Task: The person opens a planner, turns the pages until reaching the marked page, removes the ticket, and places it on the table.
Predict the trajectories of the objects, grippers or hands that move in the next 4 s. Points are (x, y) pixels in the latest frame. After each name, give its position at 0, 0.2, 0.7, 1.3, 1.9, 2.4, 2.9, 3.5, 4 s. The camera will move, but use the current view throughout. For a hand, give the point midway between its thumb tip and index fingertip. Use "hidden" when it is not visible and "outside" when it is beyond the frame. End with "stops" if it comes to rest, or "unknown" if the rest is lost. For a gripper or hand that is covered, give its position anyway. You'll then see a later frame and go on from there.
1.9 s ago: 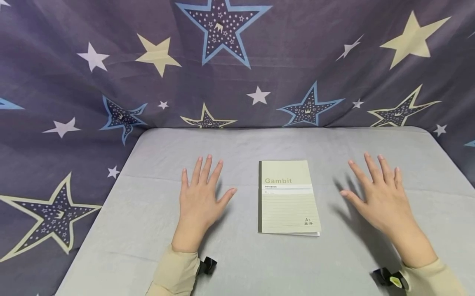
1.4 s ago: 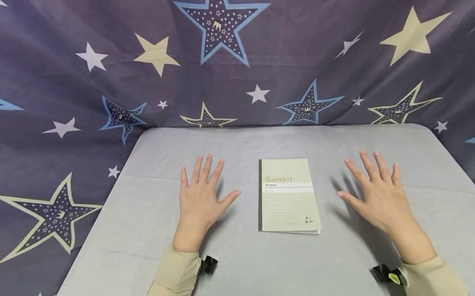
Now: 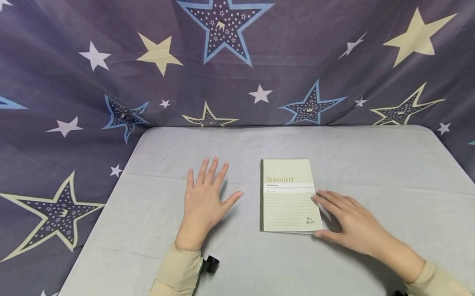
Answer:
pale green Gambit notebook: (289, 195) (289, 195) (283, 192) (263, 192) stops
right hand: (308, 214) (307, 211) (278, 193) (247, 220) (291, 215) (303, 216) (300, 212) (283, 194) (242, 221)

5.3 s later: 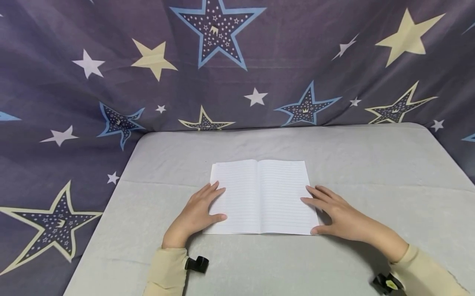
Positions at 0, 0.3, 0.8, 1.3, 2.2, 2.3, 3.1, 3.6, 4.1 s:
left hand: (220, 202) (220, 202) (220, 201) (219, 202) (199, 195) (199, 192) (219, 201) unknown
right hand: (300, 214) (300, 214) (299, 215) (293, 198) (242, 228) (242, 229) (290, 215) (299, 219) (296, 215)

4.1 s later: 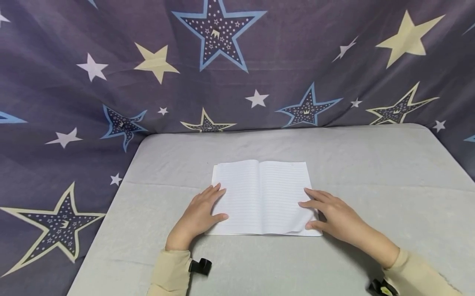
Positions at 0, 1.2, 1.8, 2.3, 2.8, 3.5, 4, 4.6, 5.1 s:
right hand: (298, 215) (239, 240) (246, 237) (293, 219) (298, 217) (274, 204) (247, 228) (248, 231) (277, 223)

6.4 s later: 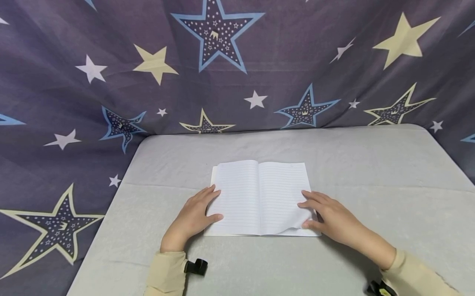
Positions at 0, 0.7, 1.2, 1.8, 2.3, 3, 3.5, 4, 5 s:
right hand: (296, 214) (264, 205) (245, 237) (257, 227) (299, 219) (300, 220) (296, 217) (292, 199) (248, 224)

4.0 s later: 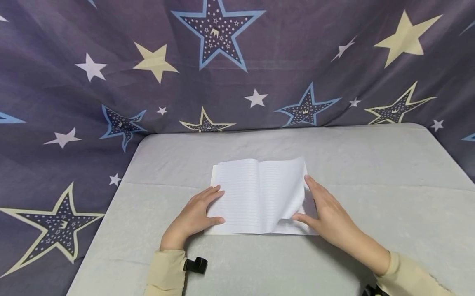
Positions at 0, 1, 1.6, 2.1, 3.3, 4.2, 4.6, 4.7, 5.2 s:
right hand: (293, 198) (249, 223) (290, 214) (301, 216) (293, 194) (249, 229) (252, 229) (256, 227) (299, 216)

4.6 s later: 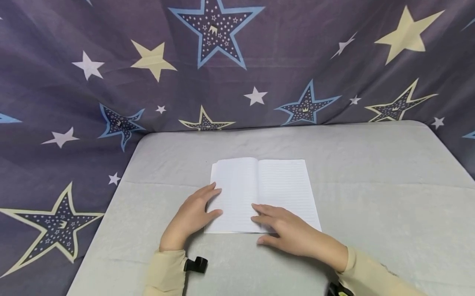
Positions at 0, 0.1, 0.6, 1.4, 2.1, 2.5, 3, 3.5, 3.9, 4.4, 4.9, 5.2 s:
right hand: (252, 228) (256, 226) (299, 215) (293, 193) (242, 214) (228, 222) (249, 217) (292, 215) (299, 216) (294, 197) (259, 207) (246, 225)

